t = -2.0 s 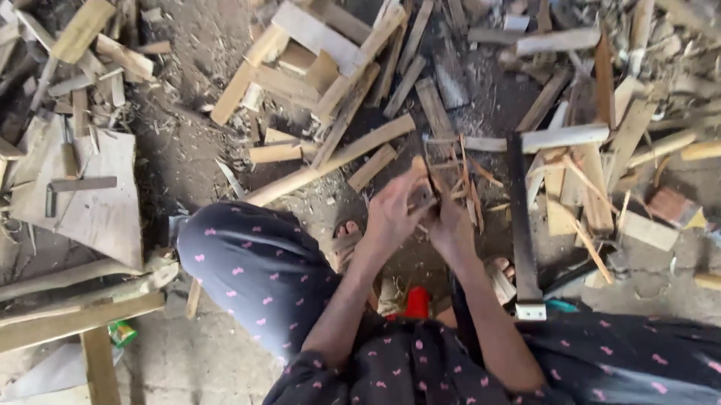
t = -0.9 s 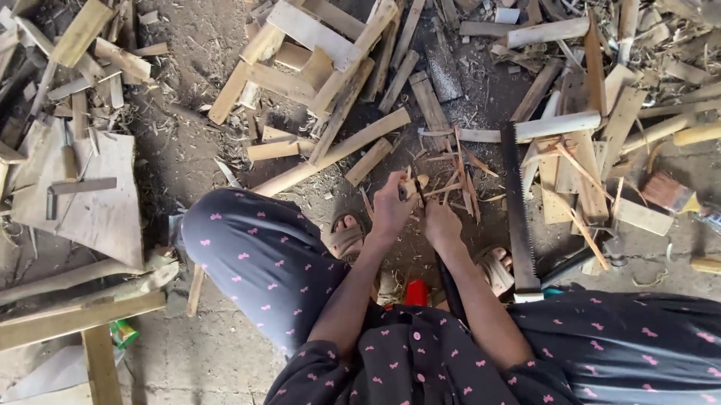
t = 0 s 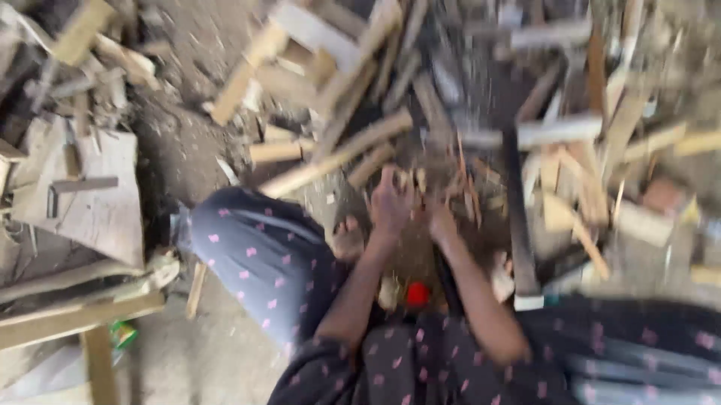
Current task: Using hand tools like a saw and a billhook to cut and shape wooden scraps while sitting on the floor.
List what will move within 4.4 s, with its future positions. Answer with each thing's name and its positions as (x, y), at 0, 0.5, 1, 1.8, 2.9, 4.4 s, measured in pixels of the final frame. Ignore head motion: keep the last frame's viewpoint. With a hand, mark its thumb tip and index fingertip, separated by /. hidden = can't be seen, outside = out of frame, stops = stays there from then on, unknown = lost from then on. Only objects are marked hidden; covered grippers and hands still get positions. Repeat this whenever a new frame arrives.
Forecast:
pale wooden stick: (408, 179) (407, 183) (409, 179) (398, 192) (388, 165) (357, 83)
dark curved billhook: (434, 231) (434, 234) (437, 228) (431, 233) (430, 216) (468, 215)
left hand: (409, 183)/(400, 176) (409, 184)/(396, 179) (396, 171)/(395, 178) (394, 180)/(381, 168) (371, 167)/(373, 166) (324, 163)/(347, 149)
right hand: (422, 212)/(419, 211) (410, 213)/(427, 220) (424, 212)/(421, 215) (418, 227)/(430, 225) (422, 220)/(425, 207) (454, 206)/(449, 202)

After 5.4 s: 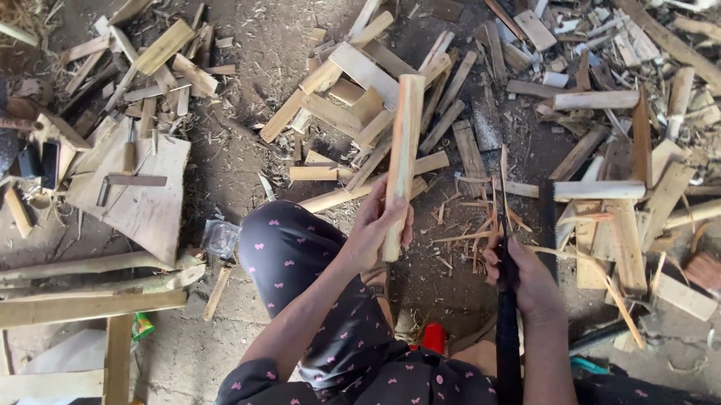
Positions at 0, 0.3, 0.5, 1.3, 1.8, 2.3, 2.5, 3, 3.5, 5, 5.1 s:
pale wooden stick: (402, 166) (418, 183) (419, 207) (418, 200) (422, 213) (419, 215) (417, 217) (416, 215) (419, 211) (417, 202) (420, 200)
dark curved billhook: (504, 256) (543, 257) (542, 263) (558, 264) (502, 259) (455, 262) (446, 255) (442, 251) (448, 245) (447, 263) (446, 256)
left hand: (403, 199)/(405, 172) (419, 210)/(420, 181) (446, 239)/(442, 201) (403, 184)/(423, 190) (412, 199)/(427, 209) (393, 195)/(402, 205) (400, 198)/(399, 203) (406, 198)/(405, 196) (403, 200)/(407, 205) (406, 190)/(406, 186) (411, 186)/(412, 191)
right hand: (513, 233)/(492, 244) (547, 236)/(517, 235) (530, 243)/(515, 240) (552, 231)/(540, 269) (485, 242)/(483, 224) (436, 247)/(438, 254) (437, 242)/(438, 247) (433, 239)/(432, 245) (435, 229)/(439, 249) (437, 243)/(440, 254) (442, 244)/(439, 246)

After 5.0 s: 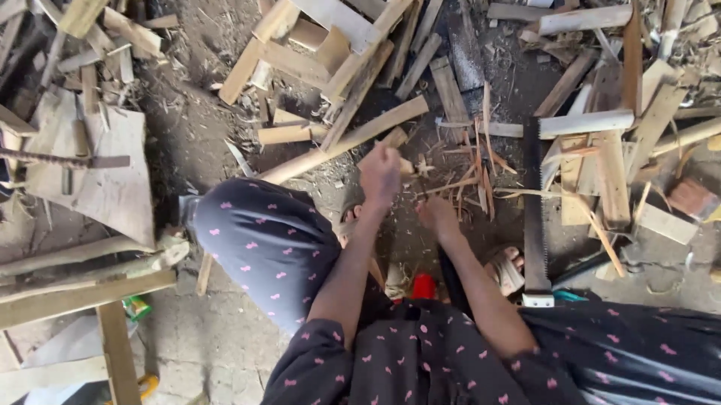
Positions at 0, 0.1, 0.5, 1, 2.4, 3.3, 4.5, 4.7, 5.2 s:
pale wooden stick: (398, 165) (401, 164) (406, 165) (399, 169) (399, 166) (404, 176) (392, 172) (397, 173) (373, 172)
dark curved billhook: (434, 225) (432, 218) (430, 221) (424, 218) (444, 206) (446, 217) (415, 232) (427, 222) (470, 215)
left hand: (385, 154)/(385, 149) (390, 149)/(392, 155) (392, 143)/(406, 147) (357, 131)/(381, 153) (329, 139)/(354, 173) (320, 142)/(346, 175) (300, 161)/(324, 180) (302, 162)/(322, 182) (257, 176)/(285, 198)
right hand: (422, 206)/(426, 216) (428, 206)/(425, 208) (418, 205)/(423, 217) (416, 213)/(419, 215) (424, 195)/(428, 211) (437, 209)/(435, 217) (416, 209)/(412, 224) (422, 206)/(416, 216) (466, 186)/(463, 204)

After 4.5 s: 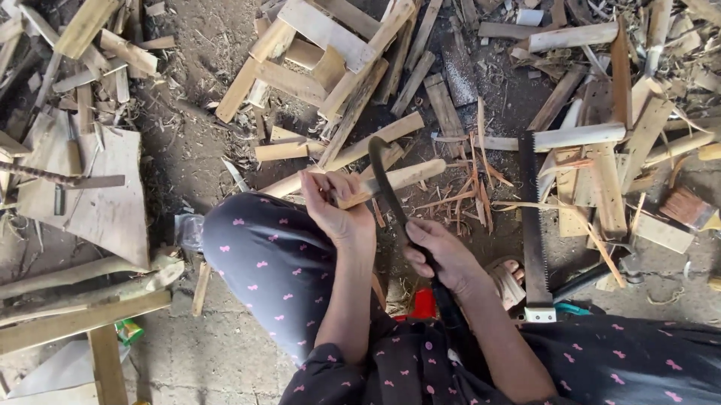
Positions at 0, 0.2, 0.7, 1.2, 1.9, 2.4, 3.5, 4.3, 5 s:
pale wooden stick: (389, 183) (393, 184) (369, 184) (395, 183) (390, 190) (408, 185) (391, 189) (359, 189) (414, 184)
dark curved billhook: (413, 242) (425, 232) (468, 222) (434, 231) (469, 224) (431, 239) (437, 234) (481, 220) (419, 236)
left hand: (295, 174)/(320, 193) (297, 175)/(318, 194) (251, 191)/(280, 213) (301, 180)/(329, 207) (285, 201)/(314, 226) (322, 189)/(345, 218) (293, 194)/(321, 216) (242, 206)/(275, 231) (298, 173)/(318, 196)
right hand: (414, 219)/(410, 233) (419, 215)/(414, 226) (463, 194)/(461, 211) (435, 212)/(434, 231) (468, 195)/(466, 217) (433, 220)/(430, 242) (437, 216)/(437, 234) (476, 193)/(476, 210) (422, 220)/(421, 226)

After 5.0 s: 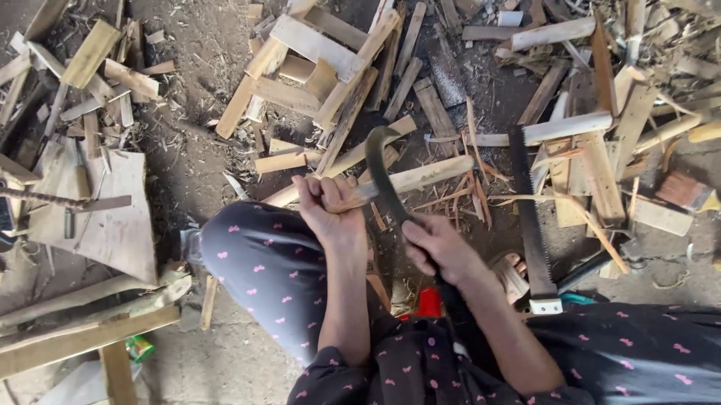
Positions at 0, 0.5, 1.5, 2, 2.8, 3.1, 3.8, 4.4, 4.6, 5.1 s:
pale wooden stick: (402, 183) (384, 184) (437, 220) (421, 196) (421, 191) (422, 186) (423, 190) (417, 187) stops
dark curved billhook: (412, 234) (488, 215) (483, 217) (452, 229) (446, 222) (453, 223) (446, 227) stops
left hand: (288, 180)/(309, 201) (263, 184)/(289, 206) (448, 242)/(440, 204) (430, 205)/(425, 186) (424, 200)/(419, 183) (424, 195)/(421, 177) (415, 201)/(415, 165) (421, 195)/(418, 169) (413, 191)/(408, 167) (421, 192)/(417, 169)
right hand: (414, 218)/(414, 224) (489, 181)/(466, 182) (497, 199)/(462, 195) (434, 225)/(441, 248) (428, 209)/(428, 210) (429, 209)/(431, 188) (428, 208)/(433, 184) (432, 212)/(437, 184) (436, 213)/(438, 195) (428, 203)/(422, 203)

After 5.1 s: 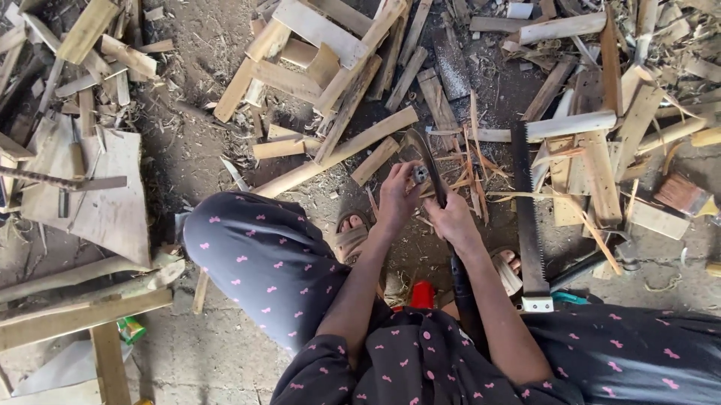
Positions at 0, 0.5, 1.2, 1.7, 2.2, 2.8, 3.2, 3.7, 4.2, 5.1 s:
pale wooden stick: (419, 179) (422, 177) (419, 181) (419, 176) (420, 174) (414, 170) (420, 170) (417, 182) (405, 187) (414, 177)
left hand: (423, 187)/(422, 163) (425, 183)/(422, 161) (428, 186)/(421, 178) (421, 184)/(422, 160) (422, 181)/(422, 157) (423, 189)/(417, 171) (424, 182)/(417, 166) (421, 194)/(421, 171) (407, 182)/(393, 168) (426, 184)/(420, 162)
right hand: (430, 198)/(425, 198) (431, 197)/(427, 196) (431, 206)/(434, 182) (433, 198)/(431, 172) (432, 196)/(435, 175) (421, 197)/(424, 173) (427, 194)/(433, 168) (426, 184)/(420, 192) (427, 208)/(428, 193) (430, 197)/(423, 186)

